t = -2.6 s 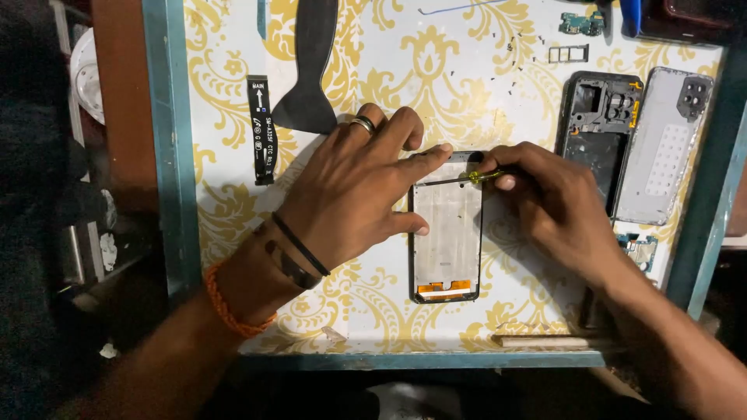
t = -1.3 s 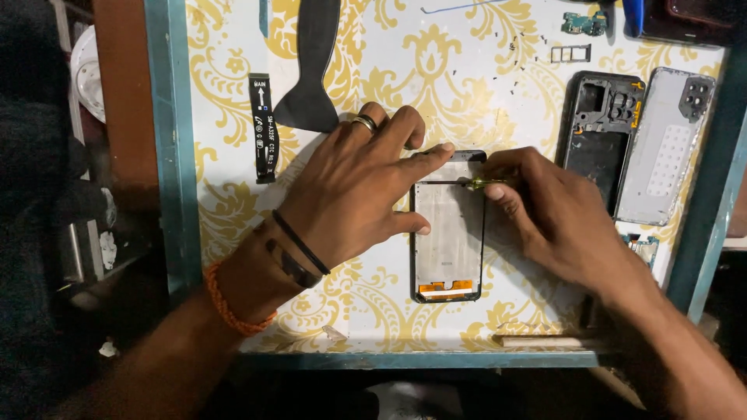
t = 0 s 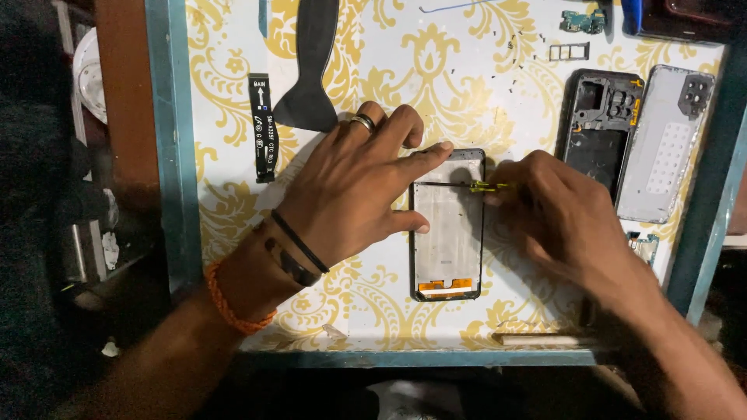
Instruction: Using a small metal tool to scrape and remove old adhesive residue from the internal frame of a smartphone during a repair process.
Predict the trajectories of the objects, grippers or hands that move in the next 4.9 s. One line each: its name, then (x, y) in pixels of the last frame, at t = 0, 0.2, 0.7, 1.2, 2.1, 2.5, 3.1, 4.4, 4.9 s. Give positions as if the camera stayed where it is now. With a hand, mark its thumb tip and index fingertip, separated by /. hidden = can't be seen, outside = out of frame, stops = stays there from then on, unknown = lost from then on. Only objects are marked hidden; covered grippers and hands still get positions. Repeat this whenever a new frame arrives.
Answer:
yellow-handled screwdriver: (476, 187) (475, 184) (471, 194) (474, 194) (473, 200) (473, 196) (473, 207) stops
left hand: (421, 228)/(441, 153) (420, 223)/(444, 152) (413, 225)/(442, 151) (409, 217)/(454, 156) (427, 262)/(454, 146) stops
right hand: (534, 221)/(499, 183) (522, 196)/(486, 174) (494, 222)/(503, 187) (503, 217)/(493, 196) (530, 249)/(496, 201) (524, 231)/(491, 191) (499, 232)/(492, 208) (507, 224)/(502, 206) (513, 239)/(493, 202)

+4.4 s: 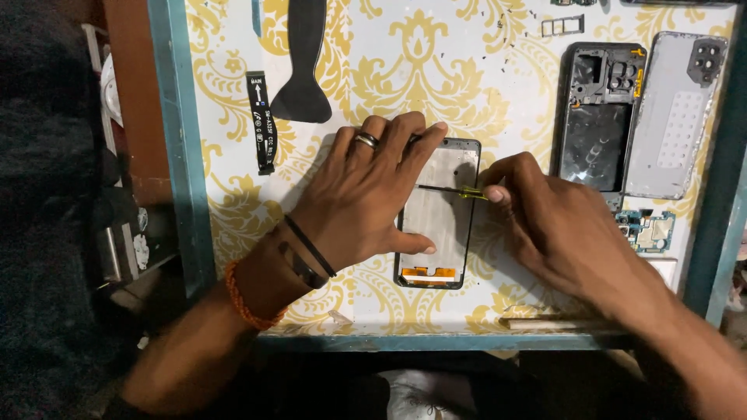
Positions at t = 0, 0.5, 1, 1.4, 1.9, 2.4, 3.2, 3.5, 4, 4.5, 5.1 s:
yellow-handled screwdriver: (469, 192) (467, 190) (468, 193) (467, 190) (467, 196) (467, 193) (466, 201) (466, 199) (465, 205) stops
left hand: (427, 248)/(440, 129) (429, 248)/(440, 127) (426, 248)/(441, 127) (426, 246)/(440, 128) (430, 246)/(439, 127) (428, 247)/(440, 126) (422, 247)/(434, 162) (403, 240)/(435, 166) stops
right hand: (503, 202)/(497, 185) (513, 219)/(491, 183) (524, 211)/(497, 192) (506, 229)/(491, 191) (522, 224)/(497, 184) (514, 239)/(500, 194) (508, 239)/(497, 199) (518, 228)/(497, 185) (518, 247)/(498, 202) (535, 174)/(491, 209) (516, 250)/(494, 197)

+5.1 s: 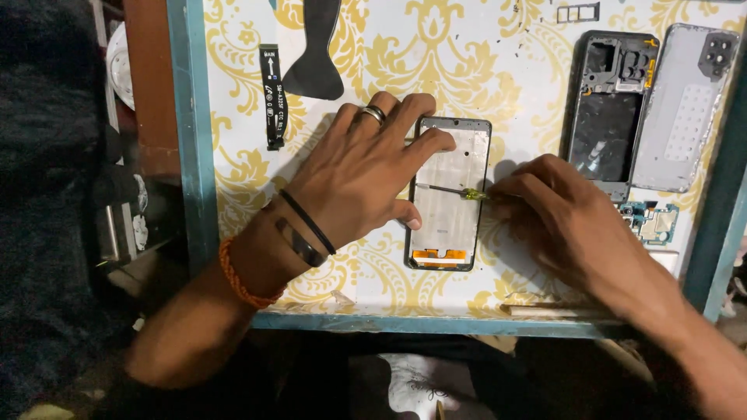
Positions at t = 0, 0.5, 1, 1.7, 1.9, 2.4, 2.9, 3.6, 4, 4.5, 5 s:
yellow-handled screwdriver: (472, 194) (472, 199) (470, 197) (472, 197) (472, 200) (474, 202) (474, 203) (472, 206) (473, 210) (473, 206) (471, 212)
left hand: (408, 219)/(444, 146) (408, 220)/(446, 143) (410, 220)/(444, 144) (410, 219)/(445, 142) (413, 222)/(443, 145) (430, 174)/(440, 155) (446, 170)/(434, 152) (443, 169)/(429, 154) (443, 172)/(429, 155) (440, 172)/(429, 153) (443, 170)/(434, 148)
right hand: (520, 236)/(500, 182) (527, 256)/(503, 198) (538, 232)/(500, 192) (525, 243)/(494, 188) (524, 233)/(494, 195) (532, 240)/(509, 197) (522, 222)/(507, 186) (551, 252)/(491, 202) (490, 231)/(491, 201) (506, 244)/(477, 196) (508, 238)/(481, 210)

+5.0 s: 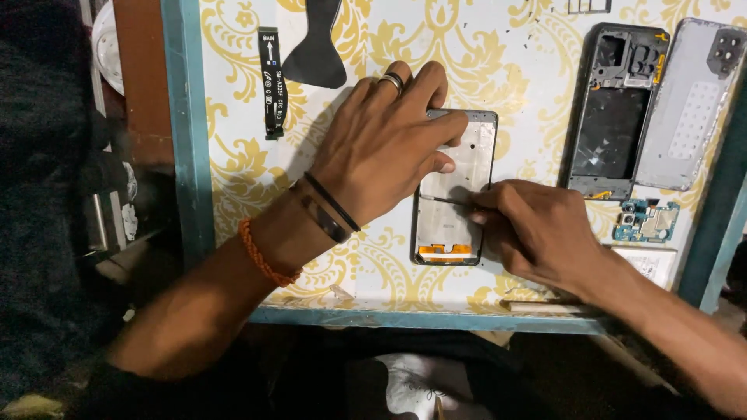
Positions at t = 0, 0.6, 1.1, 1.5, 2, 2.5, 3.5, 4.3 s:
yellow-handled screwdriver: (476, 207) (474, 209) (474, 215) (473, 212) (473, 214) (476, 215) (474, 224) (469, 231)
right hand: (513, 234)/(487, 205) (515, 242)/(488, 209) (506, 234)/(486, 217) (494, 219)/(489, 211) (486, 211)/(498, 224) (485, 233)/(490, 205) (466, 235)/(487, 228) (478, 229)/(485, 239)

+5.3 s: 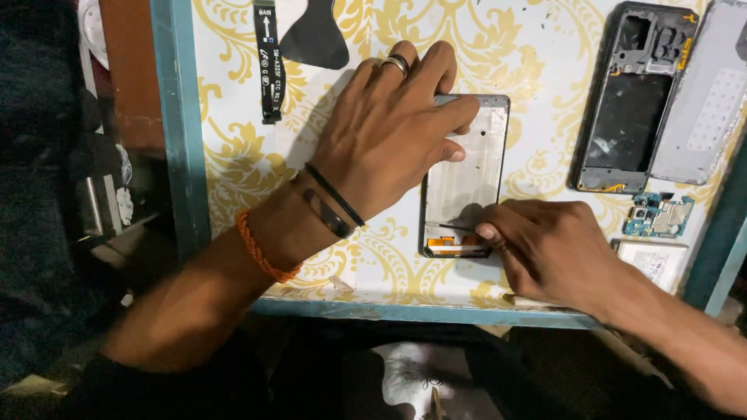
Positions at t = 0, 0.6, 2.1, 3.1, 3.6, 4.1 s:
yellow-handled screwdriver: (477, 230) (482, 226) (541, 193) (550, 182) (562, 171) (577, 145)
phone frame with silver plate and orange flex cable: (465, 176) (466, 176) (471, 176) (485, 190) (488, 188) (472, 191)
left hand: (456, 151)/(448, 126) (460, 154)/(451, 127) (456, 141)/(476, 117) (522, 191)/(539, 147) (516, 192)/(554, 133) (465, 177)/(491, 104)
right hand: (494, 230)/(494, 238) (484, 243)/(509, 235) (556, 179)/(529, 231) (566, 174)/(531, 213) (570, 167)/(558, 196) (567, 158)/(572, 149)

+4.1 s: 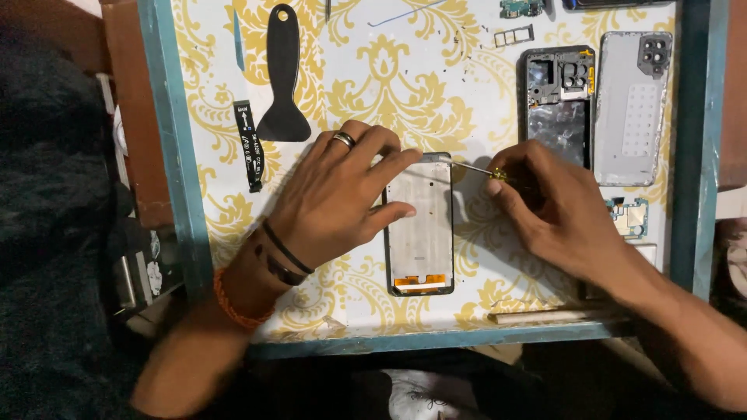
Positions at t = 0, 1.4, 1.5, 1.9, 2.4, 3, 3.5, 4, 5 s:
yellow-handled screwdriver: (497, 174) (471, 164) (469, 165) (465, 167) (458, 171) (460, 172) (464, 169) (469, 174) (463, 167)
right hand: (491, 186)/(496, 177) (481, 176)/(465, 154) (482, 178)/(463, 156) (479, 180)/(461, 157) (487, 174)/(466, 178) (478, 182)/(455, 176) (497, 177)/(472, 161) (498, 182)/(478, 149) (487, 181)/(462, 150)

